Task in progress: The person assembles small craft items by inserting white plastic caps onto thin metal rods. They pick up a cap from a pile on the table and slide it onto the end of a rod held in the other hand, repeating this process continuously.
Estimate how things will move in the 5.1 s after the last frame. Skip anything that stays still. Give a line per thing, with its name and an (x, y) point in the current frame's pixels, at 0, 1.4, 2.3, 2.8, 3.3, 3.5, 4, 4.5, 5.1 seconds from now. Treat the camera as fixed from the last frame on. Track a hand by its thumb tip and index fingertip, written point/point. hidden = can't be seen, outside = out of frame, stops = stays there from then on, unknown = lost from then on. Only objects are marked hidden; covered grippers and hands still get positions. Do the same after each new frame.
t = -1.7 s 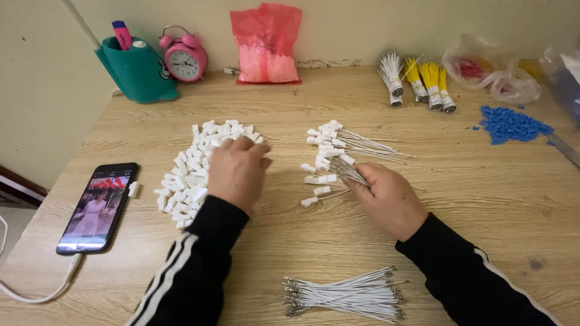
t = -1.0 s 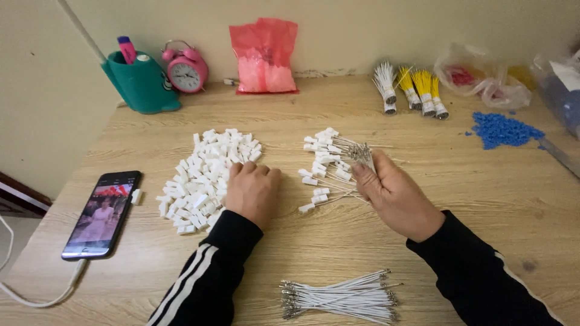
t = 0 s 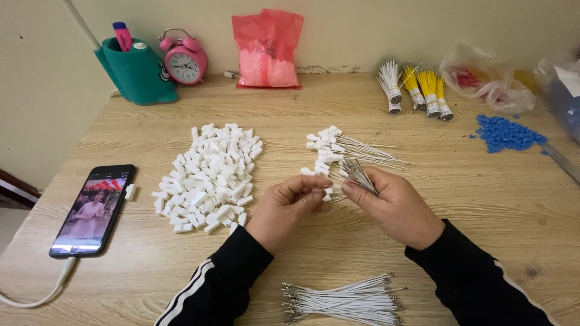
bundle of metal-tipped white wires: (360, 177) (361, 181) (355, 188) (358, 187) (357, 186) (357, 187) (353, 187) (347, 193) (348, 180)
left hand: (324, 193)/(330, 180) (311, 179)/(309, 186) (314, 181)/(312, 191) (309, 180)/(310, 189) (309, 180)/(308, 188) (310, 181)/(311, 190) (316, 184)/(312, 191) (318, 186)/(315, 193) (257, 182)/(253, 176)
right hand: (348, 184)/(347, 189) (344, 189)/(352, 198) (340, 197)/(348, 197) (341, 199)/(350, 196) (339, 199)/(349, 195) (340, 198)/(350, 196) (340, 198)/(347, 196) (335, 204)/(340, 198) (350, 188)/(343, 181)

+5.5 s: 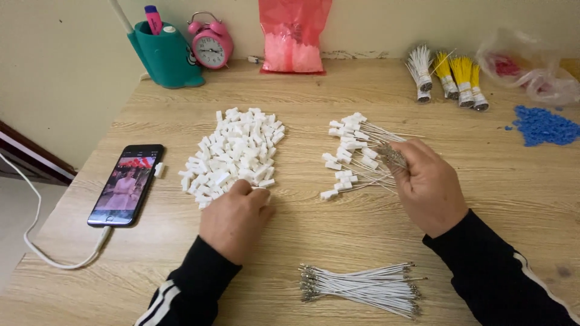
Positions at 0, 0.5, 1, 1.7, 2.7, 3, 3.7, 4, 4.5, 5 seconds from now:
bundle of metal-tipped white wires: (393, 158) (372, 172) (376, 169) (371, 176) (387, 164) (377, 171) (375, 175) (375, 174) (378, 174) (373, 176)
white plastic cap: hidden hidden hidden hidden hidden (344, 183) (329, 174) (331, 173) (332, 174) (336, 176)
left hand: (269, 209)/(265, 200) (292, 194)/(284, 197) (288, 165)/(294, 151) (350, 181)/(350, 179) (341, 180)/(343, 188) (338, 177)/(340, 183) (324, 172)/(330, 160) (324, 176)/(330, 164) (325, 172)/(327, 166) (331, 178)/(329, 168)
right hand: (385, 158)/(382, 154) (363, 176)/(362, 192) (359, 177)/(363, 190) (355, 179)/(362, 196) (373, 160)/(366, 172) (361, 181)/(363, 185) (366, 186)/(368, 188) (364, 182)/(363, 183) (365, 181)/(367, 183) (365, 186)/(369, 185)

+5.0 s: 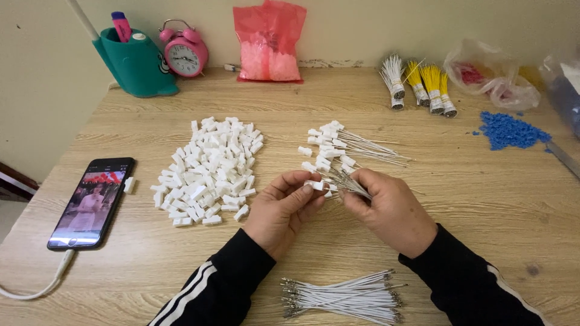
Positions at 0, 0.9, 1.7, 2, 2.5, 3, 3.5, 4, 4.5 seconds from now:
bundle of metal-tipped white wires: (351, 184) (354, 175) (369, 161) (353, 178) (353, 178) (360, 178) (357, 178) (358, 178) (356, 183)
white plastic cap: (305, 151) (305, 151) hidden hidden hidden (311, 192) (309, 183) (312, 184) (318, 187)
left hand: (310, 187)/(308, 177) (303, 174)/(301, 154) (295, 155)/(301, 138) (323, 188)/(325, 176) (317, 186)/(322, 188) (304, 180)/(316, 175) (304, 182)/(306, 172) (306, 185)/(313, 171) (311, 187)/(318, 174)
right hand: (344, 194)/(347, 193) (352, 181)/(350, 184) (359, 166)/(361, 181) (340, 174)/(344, 190) (341, 182)/(341, 192) (342, 185)/(341, 188) (342, 185)/(342, 192) (346, 182)/(348, 193) (344, 189)/(347, 197)

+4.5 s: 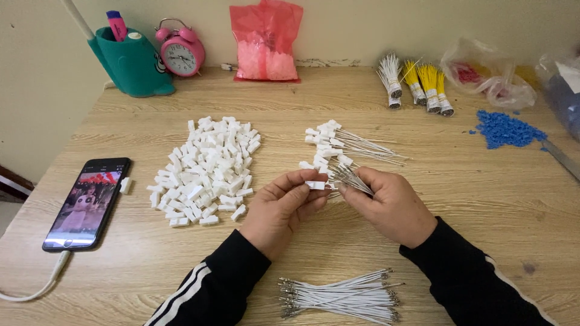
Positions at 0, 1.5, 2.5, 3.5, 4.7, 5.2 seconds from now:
white plastic cap: (238, 213) (238, 213) hidden (319, 204) (313, 180) (314, 178)
left hand: (309, 186)/(316, 173) (307, 188)/(314, 175) (245, 211)/(232, 218) (323, 189)/(327, 188) (308, 178)/(311, 169) (305, 177)/(311, 168)
right hand: (342, 187)/(345, 195) (341, 195)/(339, 192) (352, 175)/(347, 162) (339, 176)/(336, 190) (340, 178)/(335, 184) (348, 183)/(353, 196)

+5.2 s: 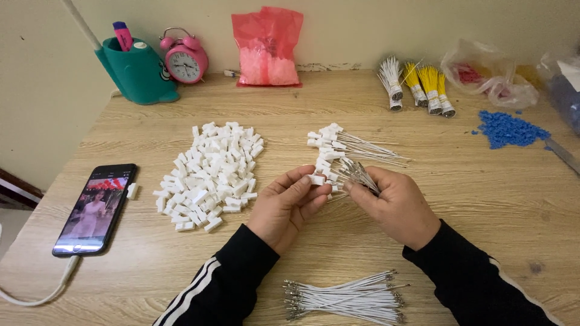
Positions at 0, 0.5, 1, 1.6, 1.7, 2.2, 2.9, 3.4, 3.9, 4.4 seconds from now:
white plastic cap: (316, 180) (321, 182) (327, 186) (328, 187) hidden hidden hidden hidden hidden hidden
left hand: (307, 180)/(314, 171) (314, 181)/(316, 174) (320, 186)/(321, 179) (322, 186)/(324, 178) (321, 189)/(317, 169) (253, 195)/(254, 193) (329, 191)/(332, 187) (318, 192)/(326, 175) (328, 196)/(324, 179) (316, 184)/(320, 177)
right hand: (350, 185)/(355, 197) (347, 186)/(356, 199) (343, 188)/(354, 201) (343, 188)/(346, 195) (345, 188)/(343, 194) (357, 171)/(353, 174) (346, 188)/(345, 196) (346, 185)/(344, 192) (345, 186)/(345, 190) (350, 187)/(351, 189)

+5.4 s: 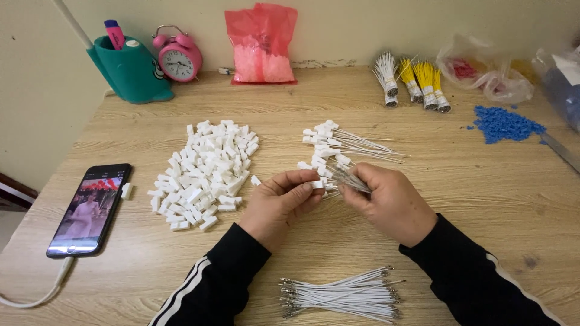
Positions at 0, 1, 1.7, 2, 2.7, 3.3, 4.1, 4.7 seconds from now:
bundle of metal-tipped white wires: (351, 180) (354, 182) (350, 189) (348, 189) (344, 192) (342, 190) (352, 167) (338, 185)
left hand: (312, 187)/(315, 175) (307, 186)/(310, 175) (313, 192)/(315, 182) (314, 192)/(316, 182) (315, 193)/(316, 182) (315, 188)/(314, 176) (277, 175)/(279, 165) (326, 190)/(326, 186)
right hand: (342, 187)/(345, 189) (347, 192)/(345, 185) (348, 196)/(343, 190) (345, 190)/(339, 187) (341, 200)/(340, 192) (338, 198)/(331, 188) (344, 168)/(338, 168) (331, 192)/(336, 211)

